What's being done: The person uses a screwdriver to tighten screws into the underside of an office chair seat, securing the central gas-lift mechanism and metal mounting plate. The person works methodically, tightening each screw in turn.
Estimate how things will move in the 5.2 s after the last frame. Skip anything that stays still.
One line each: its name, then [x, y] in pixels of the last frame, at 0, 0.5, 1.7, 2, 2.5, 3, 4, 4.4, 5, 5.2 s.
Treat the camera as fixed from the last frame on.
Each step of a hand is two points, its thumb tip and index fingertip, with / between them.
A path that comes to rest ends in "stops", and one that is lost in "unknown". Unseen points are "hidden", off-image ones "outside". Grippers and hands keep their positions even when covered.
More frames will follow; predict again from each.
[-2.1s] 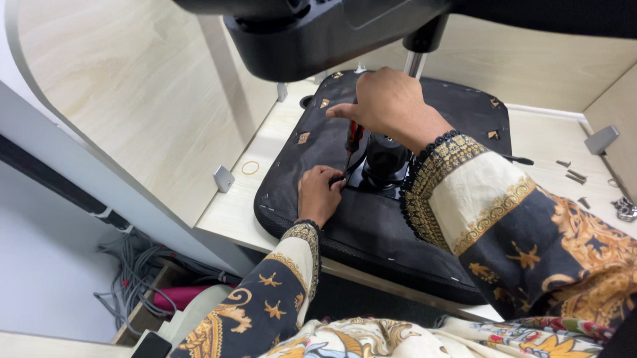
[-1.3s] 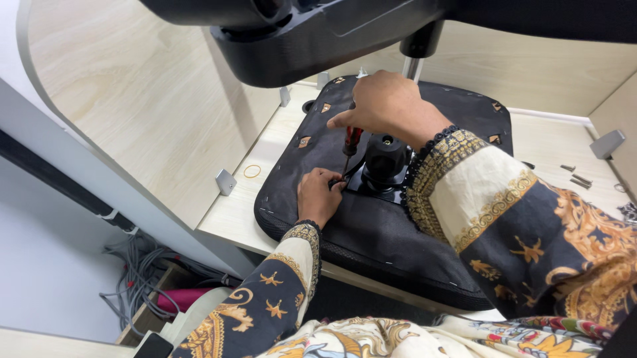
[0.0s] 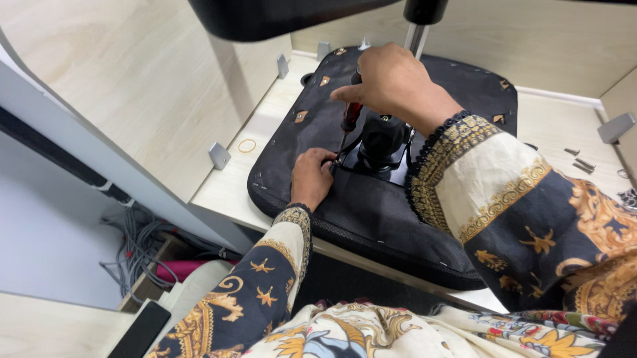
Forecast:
red and black screwdriver: [350, 117] [341, 120] [339, 125] [335, 125] [344, 124] [346, 123] [341, 126] [356, 124] [360, 124] [350, 121]
right hand: [339, 99]/[380, 91] [342, 110]/[339, 83] [323, 111]/[334, 91] [355, 121]/[322, 119] [346, 123]/[322, 104] [350, 120]/[332, 98] [336, 124]/[329, 109] [368, 102]/[349, 97] [352, 98]/[382, 108] [357, 107]/[332, 100]

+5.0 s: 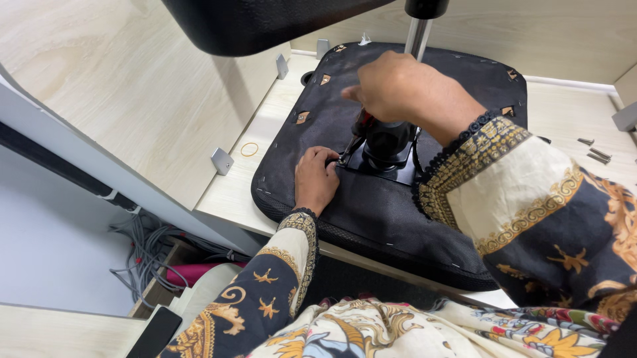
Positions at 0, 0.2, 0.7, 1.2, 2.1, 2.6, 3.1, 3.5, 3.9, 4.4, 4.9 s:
red and black screwdriver: [362, 123] [352, 121] [353, 120] [356, 126] [350, 128] [357, 138] [384, 87] [350, 102] [347, 116] stops
left hand: [332, 165]/[335, 158] [333, 165]/[336, 158] [333, 165]/[336, 158] [332, 164]/[337, 159] [336, 166]/[339, 158] [340, 163]/[340, 158] [347, 162]/[339, 166] [337, 165]/[345, 159] [341, 166]/[342, 163] [345, 162]/[337, 169] [347, 163]/[337, 167]
right hand: [354, 96]/[384, 105] [359, 106]/[333, 100] [336, 99]/[359, 83] [342, 112]/[362, 73] [343, 139]/[330, 121] [365, 129]/[361, 110] [403, 75]/[416, 73] [363, 98]/[375, 94] [351, 106]/[368, 91] [349, 109]/[367, 99] [348, 108]/[366, 98]

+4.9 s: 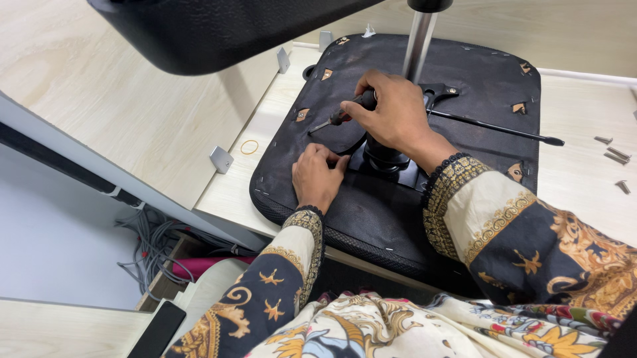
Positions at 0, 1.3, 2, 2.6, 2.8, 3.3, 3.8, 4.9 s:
left hand: [346, 160]/[336, 164] [340, 164]/[341, 160] [346, 160]/[337, 160] [345, 163]/[343, 160] [347, 159]/[337, 160] [338, 164]/[347, 160] stops

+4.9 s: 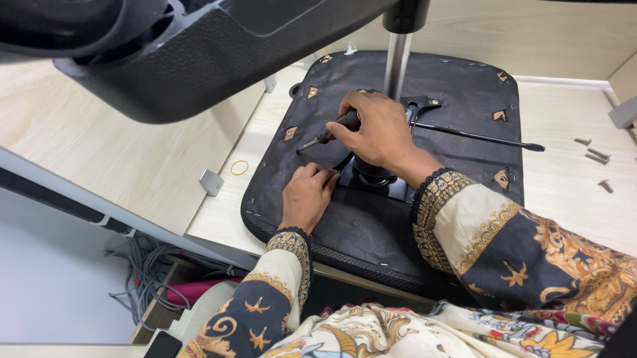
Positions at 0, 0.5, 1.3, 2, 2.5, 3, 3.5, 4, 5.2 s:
red and black screwdriver: [329, 133] [329, 133] [329, 133] [329, 135] [329, 135] [329, 134] [328, 135] [328, 123] [521, 154]
metal screw: [331, 174] [330, 174] [333, 174] [331, 175] [332, 174] [334, 173] [323, 167] [310, 155] [553, 136]
left hand: [337, 176]/[334, 174] [335, 175]/[325, 175] [340, 176]/[329, 170] [337, 181]/[338, 165] [337, 174]/[328, 174] [335, 178]/[335, 175] [329, 167]/[316, 165] [310, 155]/[310, 145] [512, 140]/[511, 136]
right hand: [330, 126]/[348, 116] [331, 126]/[348, 116] [331, 125]/[348, 116] [330, 126]/[348, 116] [331, 127]/[348, 116] [329, 127]/[347, 116] [329, 127]/[346, 116] [336, 103]/[353, 100] [526, 157]/[512, 146]

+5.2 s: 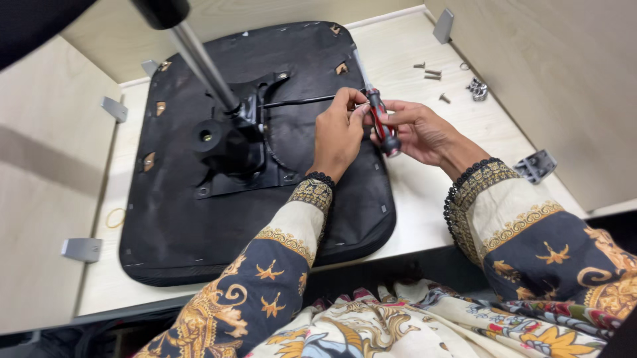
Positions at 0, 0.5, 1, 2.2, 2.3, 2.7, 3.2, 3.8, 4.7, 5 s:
red and black screwdriver: [378, 114] [453, 96] [459, 91] [368, 102] [361, 107] [365, 104] [378, 86] [366, 85] [324, 107] [285, 107]
metal screw: [359, 106] [436, 88] [462, 77] [403, 109] stops
left hand: [365, 104]/[364, 101] [411, 106]/[409, 102] [428, 103]/[423, 96] [350, 126]/[356, 102] [341, 129]/[350, 106] [295, 136]/[283, 115] [269, 142]/[210, 161] [256, 145]/[205, 151] [223, 164]/[182, 184] [232, 166]/[187, 177]
right hand: [382, 116]/[370, 109] [433, 109]/[435, 105] [444, 109]/[444, 99] [352, 116]/[354, 116] [347, 120]/[347, 118] [344, 110]/[356, 109] [354, 88]/[369, 84] [346, 96]/[352, 104] [316, 123]/[317, 131] [288, 127]/[283, 117]

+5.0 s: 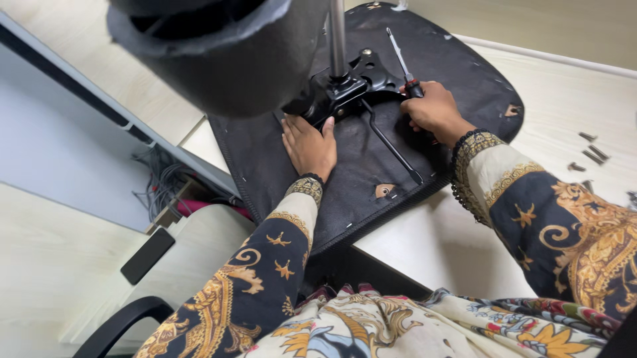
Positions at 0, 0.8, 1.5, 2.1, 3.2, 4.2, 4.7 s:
red and black screwdriver: [411, 85] [397, 94] [414, 98] [439, 97] [439, 109] [410, 119] [420, 86]
black office chair: [353, 114] [354, 122] [356, 114] [375, 118] [361, 116] [343, 119] [343, 119]
left hand: [331, 119]/[287, 111] [320, 128]/[279, 117] [312, 113]/[282, 99] outside unknown
right hand: [403, 106]/[402, 94] [398, 113]/[395, 103] [402, 119]/[407, 110] [418, 109]/[427, 108] [421, 120]/[427, 123] [406, 122]/[421, 115] [427, 94]/[435, 73]

